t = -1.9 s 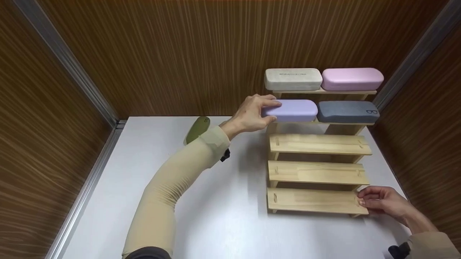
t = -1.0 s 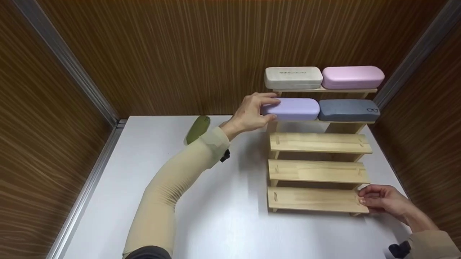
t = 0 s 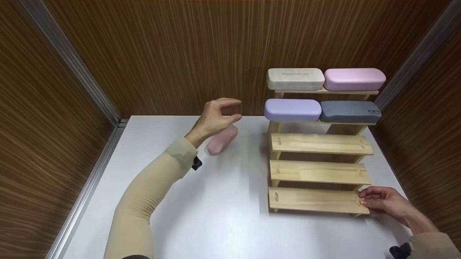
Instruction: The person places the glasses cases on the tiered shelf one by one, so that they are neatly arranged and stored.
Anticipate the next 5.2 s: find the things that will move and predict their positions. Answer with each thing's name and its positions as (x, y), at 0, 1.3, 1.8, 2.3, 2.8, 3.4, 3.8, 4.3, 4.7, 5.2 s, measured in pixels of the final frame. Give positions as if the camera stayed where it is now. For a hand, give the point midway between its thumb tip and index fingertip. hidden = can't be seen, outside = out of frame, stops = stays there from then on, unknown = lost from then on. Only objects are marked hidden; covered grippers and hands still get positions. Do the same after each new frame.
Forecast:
pale pink glasses case: (223, 140) (223, 140) (222, 139) (223, 138) (223, 138) (221, 138) (218, 139) (218, 138) (224, 137) (237, 134)
left hand: (245, 108) (218, 136) (219, 142) (220, 145) (221, 144) (218, 140) (214, 140) (212, 139) (216, 139) (226, 135)

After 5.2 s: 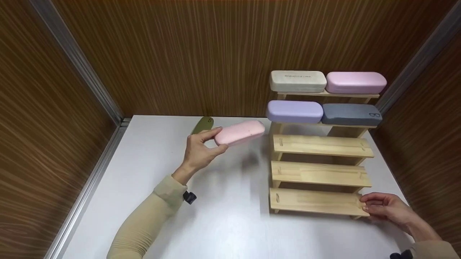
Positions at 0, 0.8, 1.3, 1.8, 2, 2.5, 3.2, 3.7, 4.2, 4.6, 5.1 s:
pale pink glasses case: (240, 134) (270, 135) (304, 139) (330, 143) (339, 145) (355, 144) stops
left hand: (229, 135) (258, 134) (292, 136) (318, 139) (327, 140) (342, 139) (340, 140) (329, 143) (311, 148) (292, 145) (270, 143)

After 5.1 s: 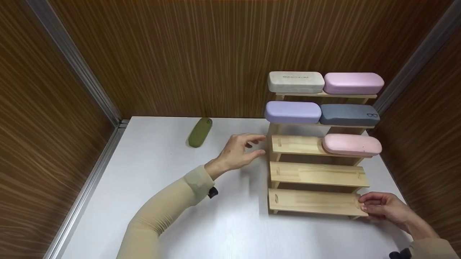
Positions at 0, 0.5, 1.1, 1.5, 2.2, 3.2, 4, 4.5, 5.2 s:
olive green glasses case: (200, 132) (200, 132) (200, 132) (200, 132) (201, 130) (198, 132) (201, 134) (209, 136) (224, 136)
left hand: (268, 143) (243, 141) (215, 140) (206, 139) (203, 135) (199, 135) (201, 138) (206, 138) (219, 139)

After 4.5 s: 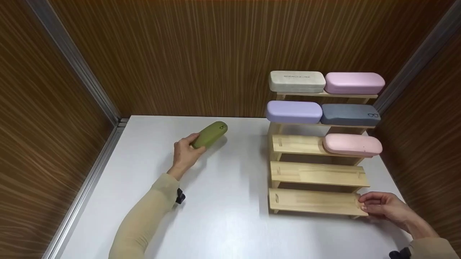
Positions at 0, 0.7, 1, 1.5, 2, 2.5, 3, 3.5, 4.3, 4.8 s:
olive green glasses case: (210, 135) (225, 136) (232, 135) (246, 134) (261, 136) (278, 140) (287, 140) (295, 142) stops
left hand: (206, 138) (219, 139) (225, 139) (237, 136) (251, 136) (267, 139) (276, 138) (284, 140) stops

